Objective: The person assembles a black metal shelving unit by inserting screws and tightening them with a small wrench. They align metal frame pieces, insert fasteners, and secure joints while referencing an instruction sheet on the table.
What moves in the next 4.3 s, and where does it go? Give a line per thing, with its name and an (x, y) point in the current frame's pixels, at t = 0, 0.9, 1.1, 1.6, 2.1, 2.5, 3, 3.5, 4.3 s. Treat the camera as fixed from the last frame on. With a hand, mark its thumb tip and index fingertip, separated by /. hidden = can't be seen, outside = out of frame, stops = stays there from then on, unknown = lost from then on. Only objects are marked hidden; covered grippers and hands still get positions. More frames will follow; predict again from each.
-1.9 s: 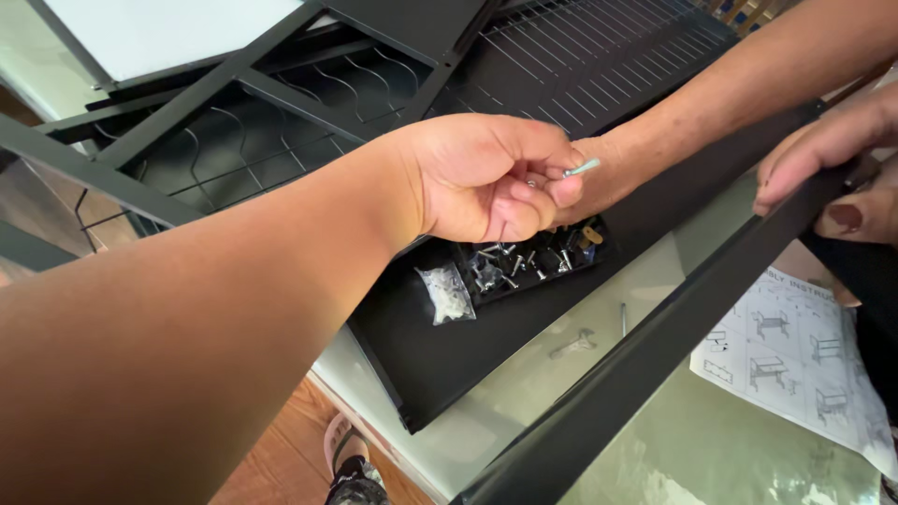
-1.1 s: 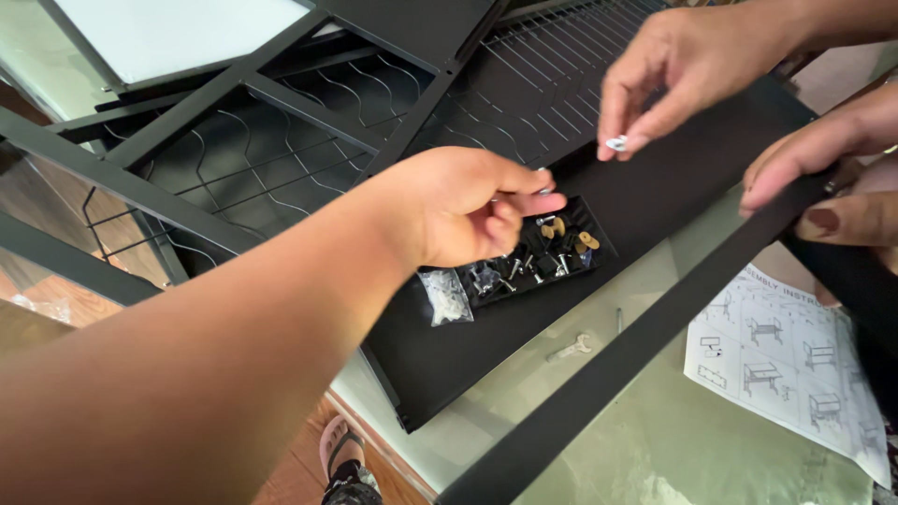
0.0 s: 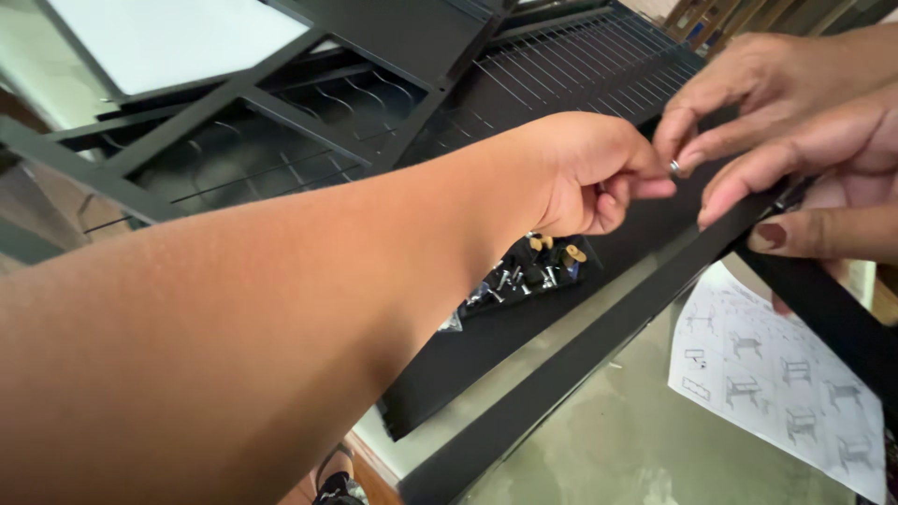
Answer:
black metal ladder-like side frame: (634, 302) (606, 258) (593, 250) (595, 253) (598, 262) (592, 267) (581, 311) (569, 365) (594, 403)
black metal crossbar: (835, 316) (821, 283) (838, 290) (856, 345) (871, 329) (885, 363) outside outside (887, 406)
long silver bolt: hidden hidden hidden hidden (711, 184) (756, 194) (823, 210) hidden hidden
left hand: (660, 168)/(663, 170) (655, 193)/(677, 215) (662, 186)/(661, 212) (721, 137)/(699, 136) (718, 167)/(702, 169) (725, 181)/(674, 189) (802, 233)/(797, 213) (726, 242)/(730, 227) (727, 268)/(728, 259)
right hand: (692, 161)/(669, 167) (741, 183)/(711, 162) (735, 174)/(692, 160) (718, 196)/(682, 173) (710, 194)/(673, 185) (732, 198)/(678, 186) (739, 179)/(688, 180) (735, 176)/(683, 177) (746, 191)/(685, 188)

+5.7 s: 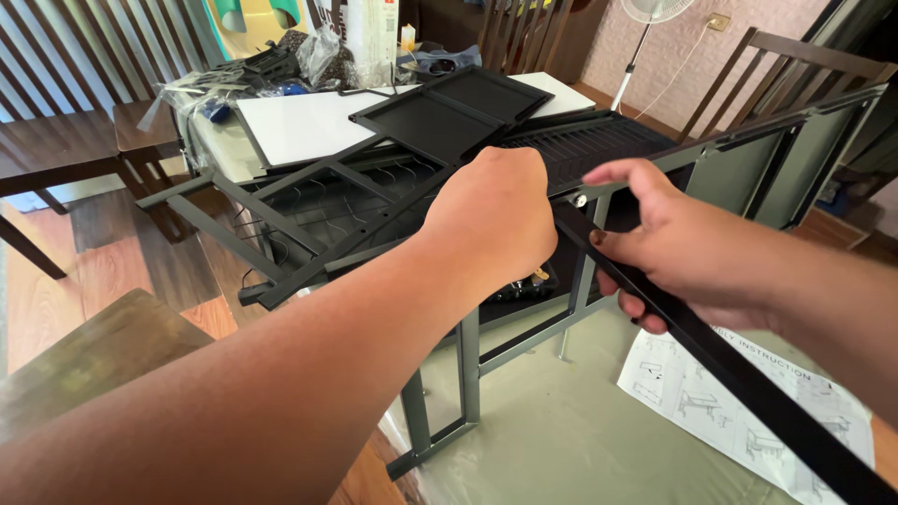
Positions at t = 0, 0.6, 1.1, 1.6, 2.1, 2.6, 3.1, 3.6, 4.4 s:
black metal ladder-like side frame: (474, 323) (473, 337) (477, 341) (498, 274) (506, 247) (490, 257) (504, 246) (497, 272) (490, 345)
black metal crossbar: (723, 359) (729, 317) (742, 296) (720, 265) (683, 204) (701, 232) (701, 228) (706, 263) (712, 304)
long silver bolt: (578, 201) hidden hidden (564, 213) (574, 182) (556, 198) (572, 191) (566, 213) hidden
left hand: (529, 222)/(521, 210) (541, 217)/(542, 198) (540, 228)/(542, 213) (501, 220)/(492, 222) (499, 491)/outside (343, 284)/(351, 282) (413, 387)/(429, 379) (384, 257)/(405, 266) (562, 251)/(554, 256)
right hand: (582, 233)/(584, 194) (557, 212)/(536, 225) (564, 215)/(550, 223) (589, 203)/(564, 200) (588, 167)/(561, 174) (584, 178)/(565, 185) (590, 172)/(558, 178) (587, 198)/(564, 198) (586, 231)/(583, 249)

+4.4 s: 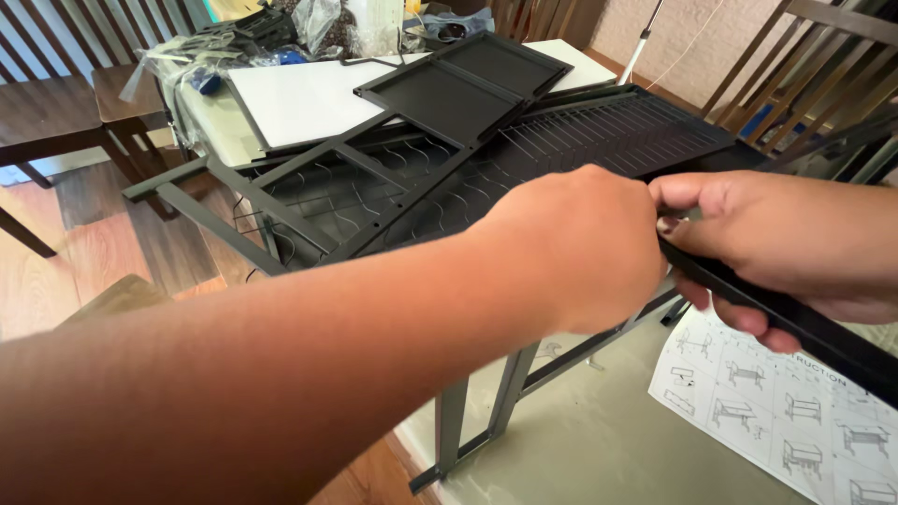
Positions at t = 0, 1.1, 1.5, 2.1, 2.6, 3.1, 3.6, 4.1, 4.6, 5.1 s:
black metal ladder-like side frame: (530, 351) (577, 316) (635, 355) (632, 351) (632, 343) (633, 352) (632, 355) (640, 350) (676, 342) (663, 268)
black metal crossbar: (800, 323) hidden hidden (795, 269) (783, 261) (792, 272) (791, 271) (786, 258) hidden hidden
long silver bolt: hidden (663, 261) (741, 289) (731, 286) (728, 280) (733, 290) (734, 290) (740, 281) (793, 265) hidden
silver cap nut: hidden hidden (630, 255) (649, 256) (666, 257) (661, 261) (641, 270) (430, 404) hidden hidden
left hand: (631, 258)/(615, 260) (584, 220)/(600, 250) (628, 254)/(648, 249) (641, 232)/(659, 237) (650, 245)/(662, 250) (654, 269)/(662, 252) (633, 260)/(620, 219) (465, 313)/(454, 315) (468, 442)/(473, 419) (455, 415)/(470, 411)
right hand: (647, 229)/(641, 249) (674, 256)/(653, 250) (730, 293)/(717, 275) (721, 290)/(700, 271) (718, 281)/(704, 264) (737, 299)/(704, 271) (738, 296)/(707, 269) (742, 285)/(720, 262) (775, 264)/(757, 246) (750, 200)/(737, 192)

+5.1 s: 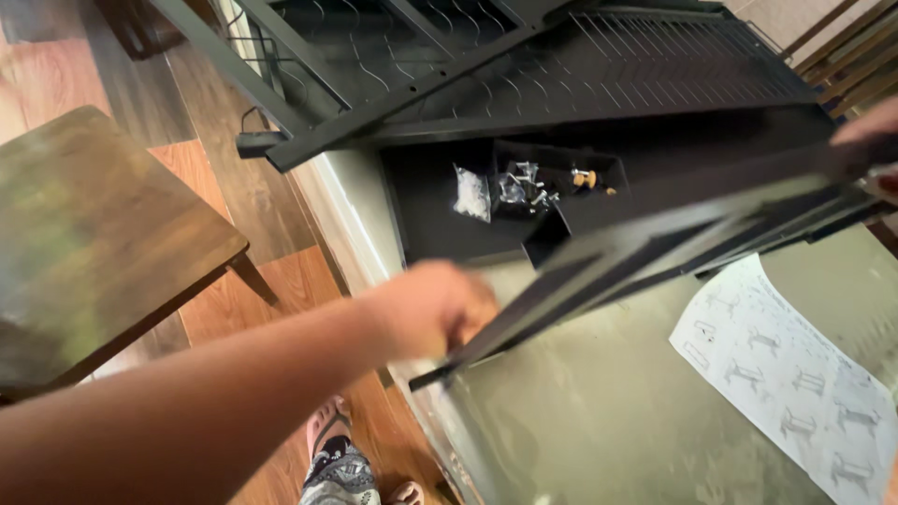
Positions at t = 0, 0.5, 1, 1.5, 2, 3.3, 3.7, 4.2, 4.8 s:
black metal ladder-like side frame: (702, 224) (696, 229) (696, 254) (697, 263) (686, 255) (670, 287) (669, 286) (673, 297) (672, 301)
black metal crossbar: hidden hidden outside outside outside (861, 235) (845, 237) (869, 238) (877, 239)
long silver bolt: hidden hidden hidden hidden hidden hidden (781, 244) (803, 251) (810, 252)
left hand: (464, 333)/(482, 331) (498, 188)/(506, 184) (500, 203)/(514, 201) (499, 200)/(507, 202) (501, 205)/(508, 204) (686, 159)/(687, 165) (749, 191)/(756, 199) (786, 191)/(772, 199) (779, 189)/(766, 167)
right hand: (832, 168)/(814, 157) (873, 181)/(812, 176) (851, 202)/(802, 190) (870, 202)/(816, 181) (849, 198)/(807, 185) (812, 247)/(780, 220) (796, 252)/(764, 226) (787, 247)/(791, 213) (812, 253)/(798, 233)

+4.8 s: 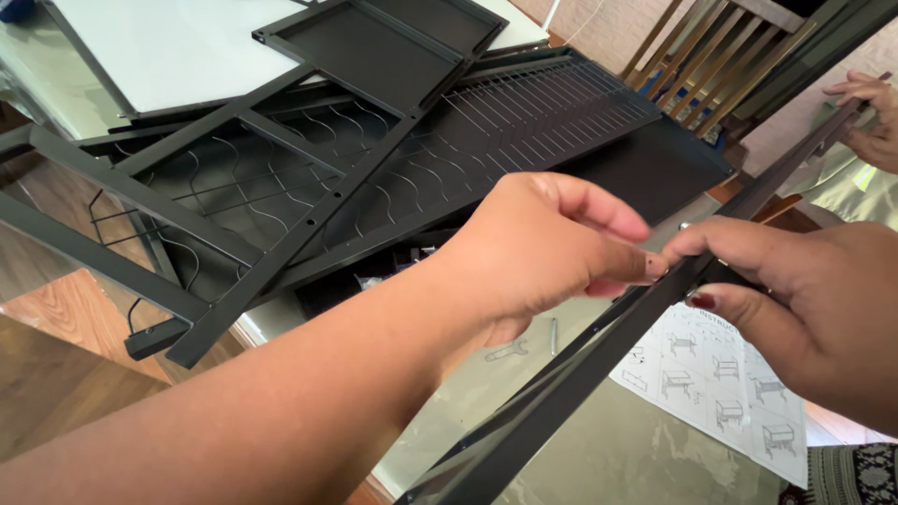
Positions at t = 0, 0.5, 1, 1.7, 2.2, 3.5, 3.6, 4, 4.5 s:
black metal ladder-like side frame: (596, 358) (595, 356) (591, 353) (596, 358) (594, 356) (596, 352) (589, 352) (587, 359) (578, 356)
black metal crossbar: (737, 278) (727, 278) (724, 277) (724, 279) (721, 281) (728, 277) (723, 279) (720, 284) (711, 280)
long silver bolt: (692, 295) (682, 293) (680, 292) (683, 296) (682, 297) (684, 292) (678, 293) (676, 299) (666, 294)
left hand: (653, 269)/(638, 245) (663, 265)/(639, 278) (677, 247)/(642, 283) (671, 266)/(654, 288) (652, 261)/(630, 296) (668, 245)/(626, 295) (654, 255)/(618, 286) (649, 268)/(634, 309) (662, 262)/(621, 294)
right hand: (693, 298)/(679, 277) (674, 294)/(667, 260) (677, 295)/(664, 257) (675, 300)/(663, 274) (688, 301)/(670, 268) (688, 296)/(679, 259) (698, 306)/(679, 270) (695, 307)/(672, 281) (682, 303)/(662, 271)

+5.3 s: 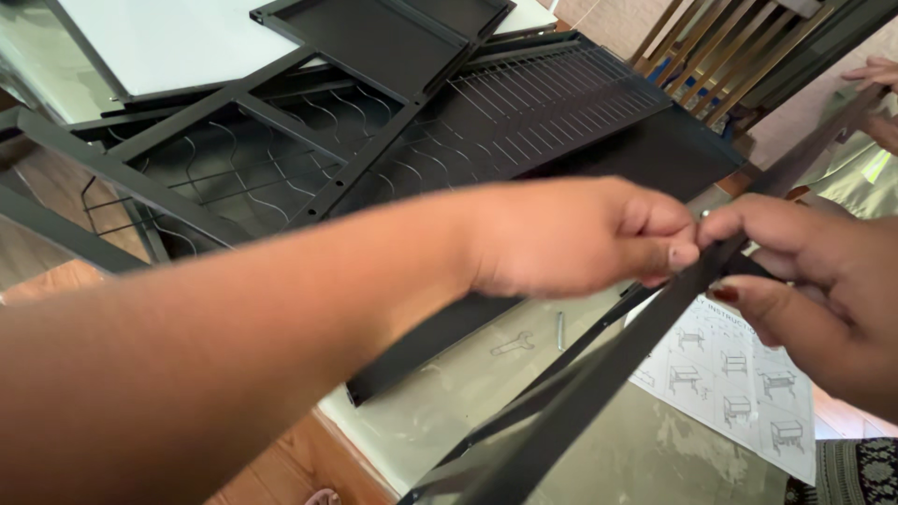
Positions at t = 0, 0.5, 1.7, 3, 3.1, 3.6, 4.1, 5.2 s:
black metal ladder-like side frame: (617, 365) (627, 374) (636, 388) (681, 368) (670, 366) (623, 363) (601, 325) (589, 322)
black metal crossbar: (752, 268) (758, 271) (782, 273) hidden hidden hidden (760, 258) (743, 255)
silver cap nut: (677, 263) (681, 264) (694, 265) (736, 230) (724, 232) (693, 239) hidden hidden
small silver wrench: (514, 344) (514, 344) (514, 344) hidden hidden (636, 204) (694, 253) hidden
left hand: (698, 261)/(672, 291) (420, 252)/(391, 271) (420, 244)/(441, 242) (519, 338)/(521, 326) (523, 337)/(523, 327) (585, 212)/(561, 234) (678, 198)/(642, 198) (673, 249)/(633, 259)
right hand: (722, 285)/(702, 248) (731, 287)/(706, 254) (739, 290)/(713, 265) (776, 258)/(749, 236) (760, 256)/(729, 235) (746, 261)/(708, 238) (712, 270)/(684, 235) (694, 271)/(681, 248)

